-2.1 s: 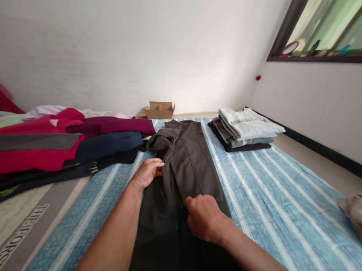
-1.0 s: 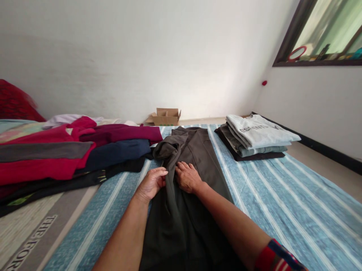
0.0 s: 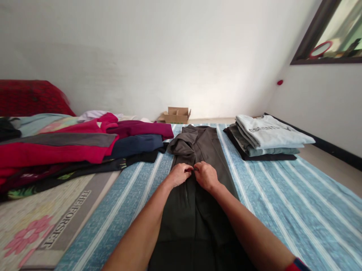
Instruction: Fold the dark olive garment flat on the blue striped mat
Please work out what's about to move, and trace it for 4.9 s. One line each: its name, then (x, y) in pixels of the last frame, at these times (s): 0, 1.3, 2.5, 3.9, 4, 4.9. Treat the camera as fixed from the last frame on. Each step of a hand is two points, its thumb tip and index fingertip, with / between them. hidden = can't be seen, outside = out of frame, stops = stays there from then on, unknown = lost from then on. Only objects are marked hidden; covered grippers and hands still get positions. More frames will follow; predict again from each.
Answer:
dark olive garment: (197, 192) (194, 172) (202, 177) stops
left hand: (191, 174)/(196, 171) (185, 180)/(184, 173) (187, 181)/(186, 173) (193, 209)/(195, 194) (193, 209)/(195, 194) (193, 214)/(195, 197)
right hand: (198, 171)/(194, 170) (188, 151)/(186, 152) (237, 164)/(240, 162) (214, 188)/(207, 186) (213, 188)/(207, 188) (217, 188)/(208, 189)

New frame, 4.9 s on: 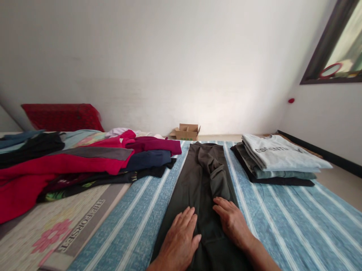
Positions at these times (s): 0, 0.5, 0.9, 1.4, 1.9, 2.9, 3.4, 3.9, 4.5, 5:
dark olive garment: (204, 197) (203, 194) (205, 194) (205, 193) (206, 192) (207, 187) (207, 187) (208, 185) (208, 182) (211, 181)
right hand: (221, 210)/(212, 210) (222, 209)/(212, 208) (224, 209)/(213, 206) (239, 199)/(235, 193) (255, 199)/(252, 190) (261, 193)/(261, 192) unknown

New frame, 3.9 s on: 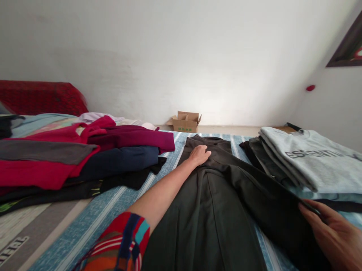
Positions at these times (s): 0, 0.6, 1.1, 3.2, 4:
dark olive garment: (208, 197) (209, 196) (214, 196) (210, 199) (207, 213)
left hand: (210, 153)/(207, 151) (204, 174)/(204, 173) (209, 173)/(208, 176) (196, 145)/(197, 148) (201, 205)/(197, 187)

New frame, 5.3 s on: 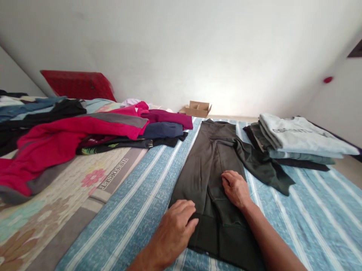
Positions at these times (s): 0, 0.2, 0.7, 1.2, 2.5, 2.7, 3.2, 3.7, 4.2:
dark olive garment: (214, 177) (214, 176) (212, 176) (212, 174) (218, 168) stops
left hand: (195, 219)/(199, 214) (199, 219)/(201, 214) (194, 216)/(200, 218) (196, 214)/(199, 219) (212, 171)/(210, 162) (212, 171)/(209, 162) (213, 173)/(210, 163) (212, 173)/(210, 164) (208, 164)/(208, 160)
right hand: (225, 178)/(221, 180) (225, 178)/(221, 180) (224, 178)/(220, 180) (224, 177)/(219, 180) (231, 179)/(226, 181) (231, 180)/(226, 181) (231, 180)/(227, 177) (236, 175)/(234, 173) (221, 179)/(219, 178)

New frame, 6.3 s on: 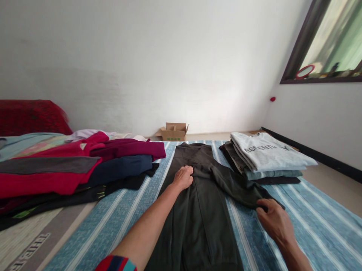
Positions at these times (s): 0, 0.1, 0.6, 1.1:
left hand: (190, 177)/(192, 175) (191, 177)/(193, 175) (196, 172)/(193, 174) (196, 175)/(195, 170)
right hand: (262, 206)/(257, 203) (264, 201)/(262, 199) (270, 202)/(278, 206) (274, 200)/(277, 202)

